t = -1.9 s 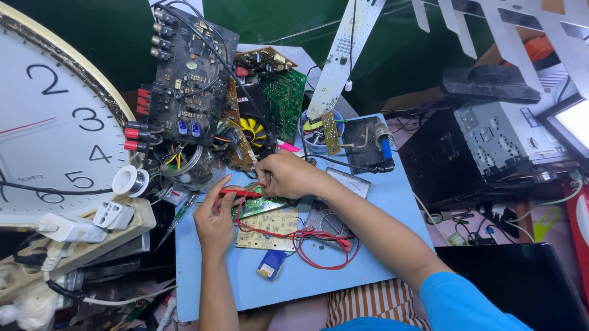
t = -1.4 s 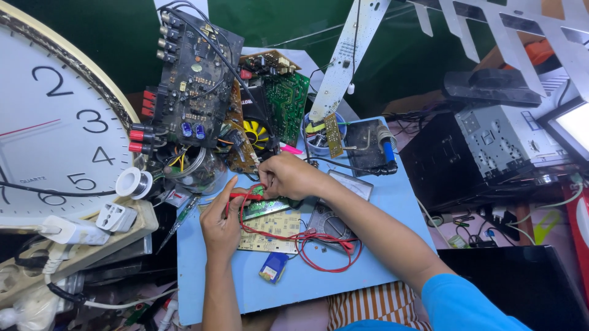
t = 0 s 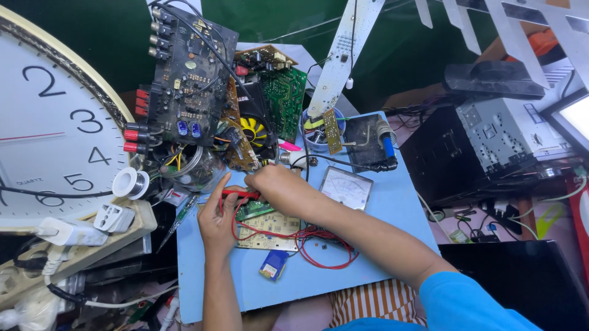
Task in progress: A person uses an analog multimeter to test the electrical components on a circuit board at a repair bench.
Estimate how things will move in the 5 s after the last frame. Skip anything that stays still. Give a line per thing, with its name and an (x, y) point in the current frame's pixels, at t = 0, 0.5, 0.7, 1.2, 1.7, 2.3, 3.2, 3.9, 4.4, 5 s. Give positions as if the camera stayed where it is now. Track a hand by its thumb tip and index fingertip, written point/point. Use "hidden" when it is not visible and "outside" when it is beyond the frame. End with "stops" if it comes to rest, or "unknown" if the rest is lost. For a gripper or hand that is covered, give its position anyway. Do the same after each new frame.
red multimeter probe: (241, 194) (239, 194) (239, 195) (247, 195) (250, 192) (250, 194) (252, 192) stops
left hand: (231, 194)/(228, 176) (226, 193)/(222, 175) (227, 193)/(225, 178) (235, 196)/(238, 183) (239, 195)/(235, 178) (242, 198)/(229, 174) (242, 196)/(247, 180) (248, 197)/(246, 178) (249, 197)/(244, 178) (258, 194)/(243, 174)
right hand: (263, 199)/(260, 194) (260, 191)/(260, 184) (263, 188)/(264, 182) (261, 191)/(261, 185) (269, 185)/(267, 183) (261, 187)/(263, 182) (265, 184)/(260, 181) stops

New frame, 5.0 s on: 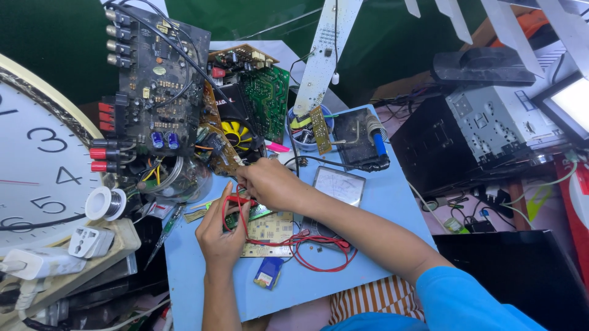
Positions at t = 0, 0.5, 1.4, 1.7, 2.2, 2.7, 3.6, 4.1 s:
red multimeter probe: (240, 200) (238, 200) (239, 200) (238, 202) (233, 203) (231, 204) (211, 207) (207, 211)
dark multimeter probe: hidden hidden hidden hidden (254, 186) (258, 189) (255, 195) (246, 197)
left hand: (247, 204)/(229, 185) (243, 202)/(225, 181) (246, 204)/(232, 182) (244, 205)/(227, 186) (240, 206)/(221, 186) (238, 207)/(219, 188) (214, 206)/(208, 187) (211, 210)/(203, 191)
right hand: (256, 187)/(248, 190) (249, 192)/(246, 187) (254, 192)/(248, 187) (253, 194)/(249, 187) (249, 193)/(249, 185) (250, 194)/(249, 187) (252, 204)/(247, 193) (251, 206)/(245, 193)

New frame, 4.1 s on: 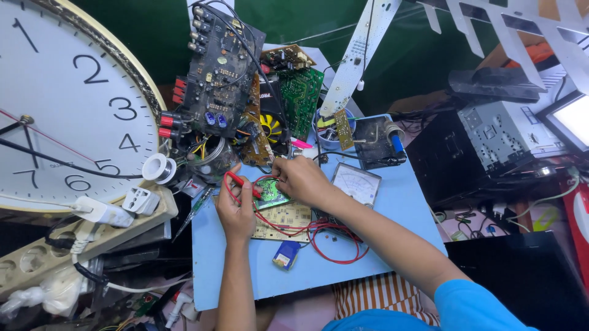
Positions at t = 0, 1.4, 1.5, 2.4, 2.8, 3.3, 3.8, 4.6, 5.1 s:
red multimeter probe: (244, 185) (241, 185) (241, 185) (243, 182) (246, 179) (256, 182) stops
dark multimeter probe: (277, 177) (276, 180) (276, 180) (277, 173) (281, 167) (279, 162) (273, 166) hidden hidden
left hand: (247, 183)/(242, 167) (244, 184)/(240, 168) (244, 184)/(240, 168) (246, 180)/(243, 165) (252, 180)/(239, 167) (259, 184)/(253, 172) (261, 185)/(256, 175) stops
right hand: (280, 186)/(276, 174) (284, 189)/(279, 182) (285, 187)/(280, 180) (279, 180)/(275, 174) (281, 170)/(281, 170) (279, 172)/(271, 160) (277, 177)/(266, 160) (290, 181)/(271, 166) (290, 181)/(269, 166)

